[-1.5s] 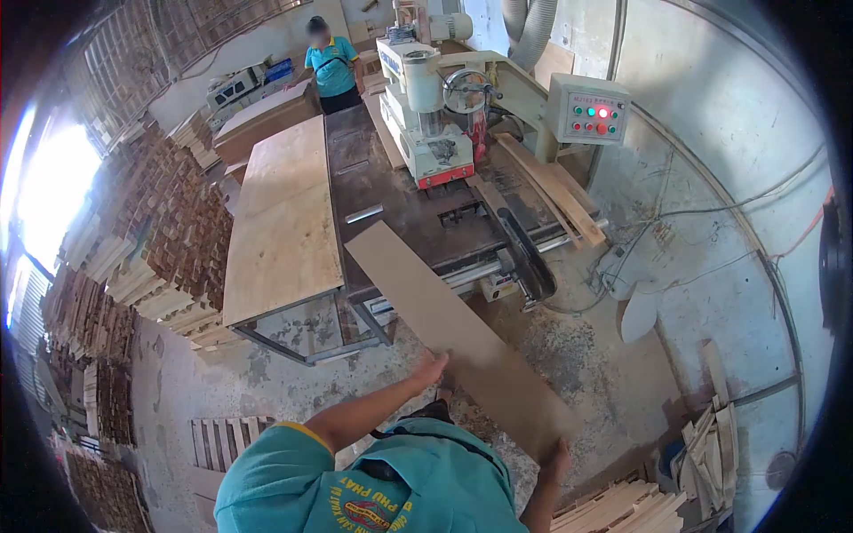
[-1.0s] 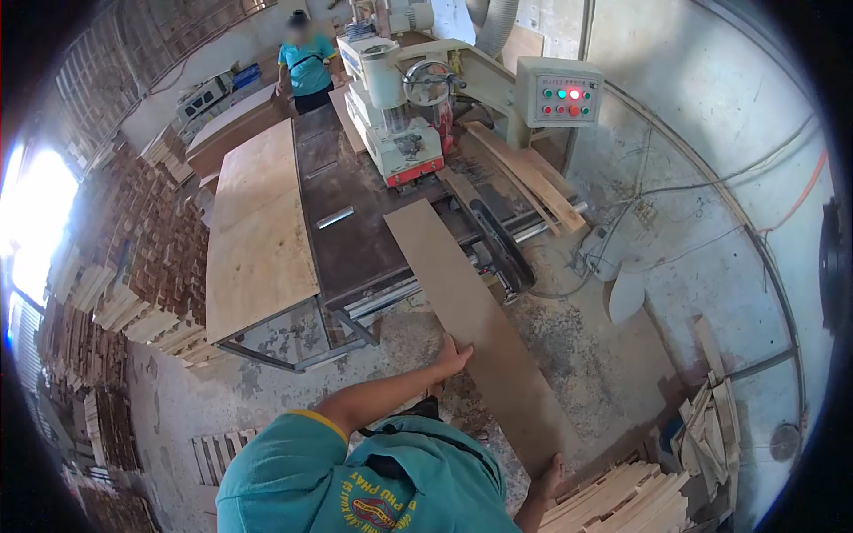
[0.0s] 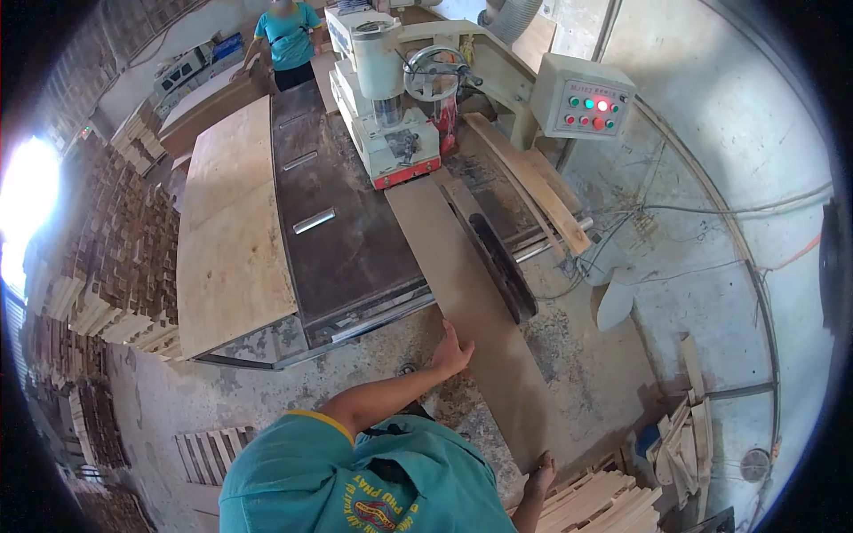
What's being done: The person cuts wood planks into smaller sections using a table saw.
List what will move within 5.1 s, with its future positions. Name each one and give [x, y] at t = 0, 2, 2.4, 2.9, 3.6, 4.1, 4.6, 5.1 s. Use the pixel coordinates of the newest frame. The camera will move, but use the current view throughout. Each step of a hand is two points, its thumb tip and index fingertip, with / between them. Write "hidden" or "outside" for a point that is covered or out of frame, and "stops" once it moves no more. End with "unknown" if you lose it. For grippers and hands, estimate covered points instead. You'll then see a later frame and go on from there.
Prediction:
wide brown fiberboard plank: [473, 309] [418, 230] [418, 230] [418, 230] [418, 230] hidden hidden hidden
wide brown fiberboard plank: [324, 80] [303, 219] [297, 233] [310, 250] [367, 297] [431, 355] [479, 343] [484, 323]
left hand: [472, 343]/[443, 320] [322, 300]/[302, 298] [333, 319]/[310, 314] [369, 347]/[347, 339] [420, 371]/[425, 379] [427, 353]/[399, 362] [465, 346]/[448, 345] [471, 339]/[444, 321]
right hand: [549, 453]/[547, 450] [525, 400]/[525, 389] [513, 380]/[512, 381] [426, 350]/[432, 342] [460, 379]/[460, 375] [568, 429]/[559, 422] [567, 464]/[557, 456] [555, 460]/[552, 460]

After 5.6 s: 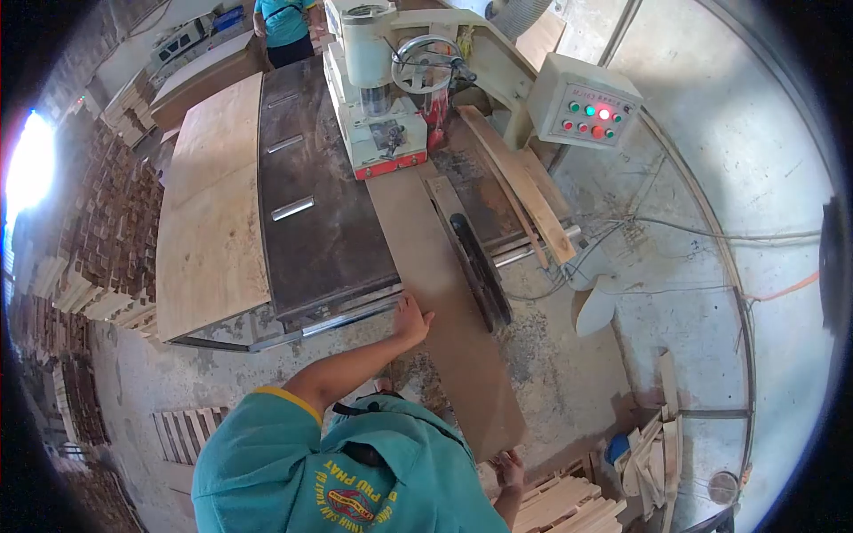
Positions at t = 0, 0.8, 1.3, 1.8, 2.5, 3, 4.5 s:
wide brown fiberboard plank: [443, 293] [418, 238] [407, 233] [407, 233] [407, 233] [407, 233] hidden
narrow brown fiberboard strip: hidden hidden [297, 57] [297, 57] [212, 223] [251, 242] [413, 327]
left hand: [432, 313]/[406, 291] [403, 232]/[377, 214] [390, 261]/[381, 248] [320, 364]/[319, 366] [250, 318]/[223, 321] [303, 320]/[301, 329] [435, 362]/[416, 342]
right hand: [503, 452]/[502, 444] [472, 378]/[473, 371] [478, 377]/[475, 376] [480, 459]/[478, 456] [483, 425]/[484, 423] [484, 432]/[483, 432] [521, 453]/[521, 449]

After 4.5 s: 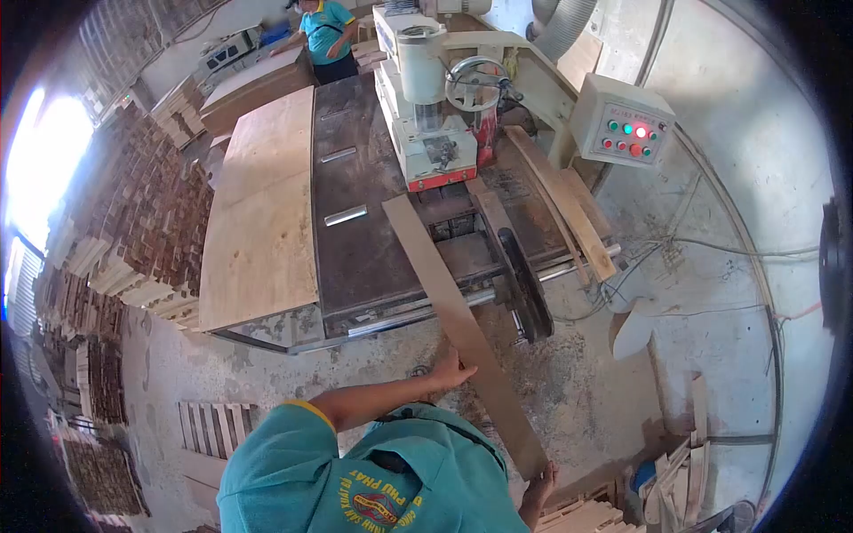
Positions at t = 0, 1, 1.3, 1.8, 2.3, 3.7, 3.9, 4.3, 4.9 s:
narrow brown fiberboard strip: [461, 326] [505, 322] [506, 319] [505, 309] [501, 282] [454, 230] stops
narrow brown fiberboard strip: hidden hidden hidden hidden [299, 223] [299, 223] [299, 223] [296, 233] [326, 243]
left hand: [476, 367]/[459, 347] [511, 362]/[491, 326] [511, 359]/[491, 325] [511, 346]/[489, 317] [502, 306]/[477, 284] [414, 249]/[402, 234] [341, 282]/[329, 273] [281, 323]/[287, 325] [349, 337]/[358, 343]
right hand: [551, 464]/[552, 460] [561, 475]/[561, 470] [565, 472]/[565, 465] [563, 461]/[565, 456] [547, 433]/[558, 425] [512, 416]/[511, 418] [510, 443]/[510, 446] [528, 436]/[525, 437] [508, 411]/[508, 411]

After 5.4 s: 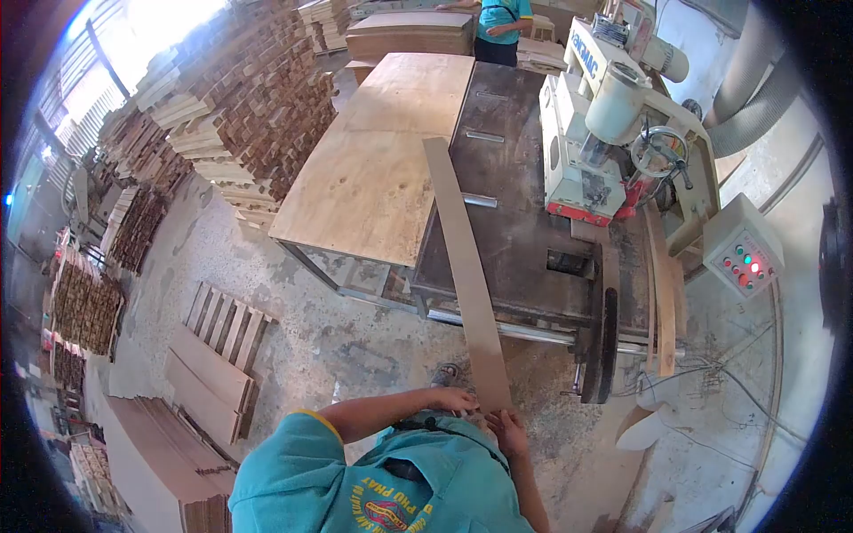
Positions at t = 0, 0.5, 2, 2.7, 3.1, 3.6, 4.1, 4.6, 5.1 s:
narrow brown fiberboard strip: [467, 269] [470, 275] [566, 378] [572, 379] [574, 370] [577, 347] [580, 319] [580, 304] [581, 277]
left hand: [481, 400]/[476, 409] [471, 336]/[467, 336] [566, 422]/[554, 389] [572, 426]/[564, 390] [571, 410]/[562, 377] [581, 361]/[566, 332] [591, 313]/[574, 286] [590, 273]/[572, 250] [521, 330]/[521, 329]
right hand: [506, 411]/[500, 406] [512, 408]/[511, 404] outside/[535, 523] outside/[532, 527] [542, 524]/[539, 518] [550, 489]/[553, 483] [566, 445]/[568, 439] [575, 403]/[570, 400] [559, 439]/[551, 436]

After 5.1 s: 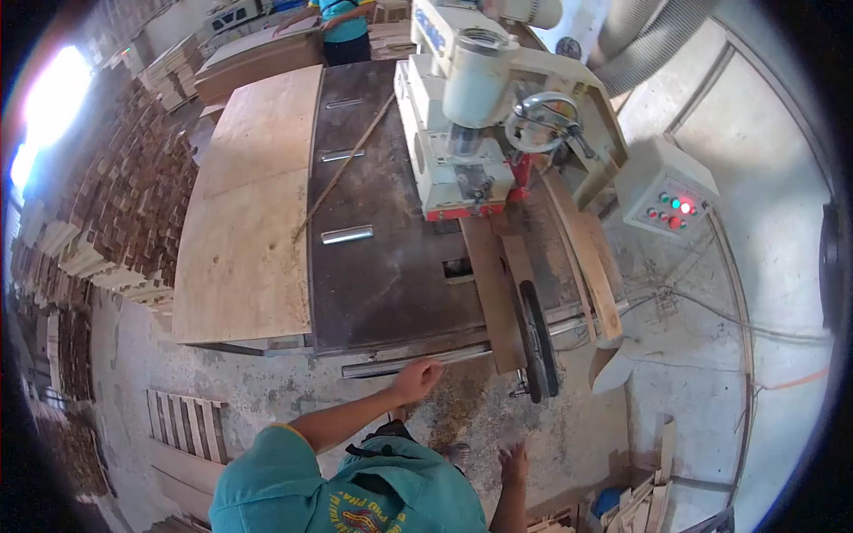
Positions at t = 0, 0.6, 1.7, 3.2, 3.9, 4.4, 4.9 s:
long thin wood offcut: [345, 163] [347, 165] [337, 190] [362, 97] [362, 97] [362, 97] hidden
left hand: [438, 368]/[439, 364] [296, 231]/[291, 230] [296, 309]/[296, 316] [328, 502]/[331, 506] outside outside outside
right hand: [524, 443]/[516, 440] [500, 492]/[495, 490] [502, 471]/[497, 468] [503, 487]/[506, 473] [451, 505]/[449, 505] outside [309, 495]/[315, 495]

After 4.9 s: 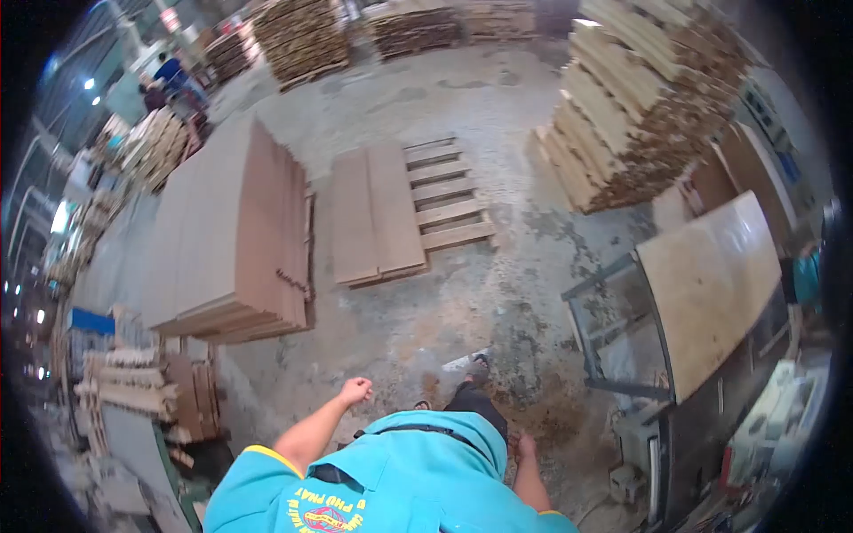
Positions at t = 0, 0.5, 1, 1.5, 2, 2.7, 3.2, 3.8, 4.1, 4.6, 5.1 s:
large brown fiberboard panel: [352, 216] [352, 216] [352, 216] [352, 216] [352, 216] [356, 235] [353, 235] [341, 225] [332, 207] [341, 205] [342, 204]
left hand: [371, 381]/[372, 384] [355, 379]/[357, 383] [322, 334]/[326, 341] [311, 244]/[315, 248] [337, 257]/[335, 264] [336, 257]/[334, 271] [334, 252]/[340, 262] [326, 235]/[324, 243] [324, 219]/[319, 223] [335, 222]/[330, 222] [333, 219]/[327, 221]
right hand: [520, 428]/[514, 429] [532, 313]/[530, 317] [451, 274]/[453, 280] [376, 235]/[377, 239] [376, 261]/[379, 264] [378, 259]/[380, 262] [378, 258]/[381, 262] [371, 257]/[374, 260] [369, 262]/[372, 265] [374, 262]/[377, 266] [380, 261]/[382, 266]

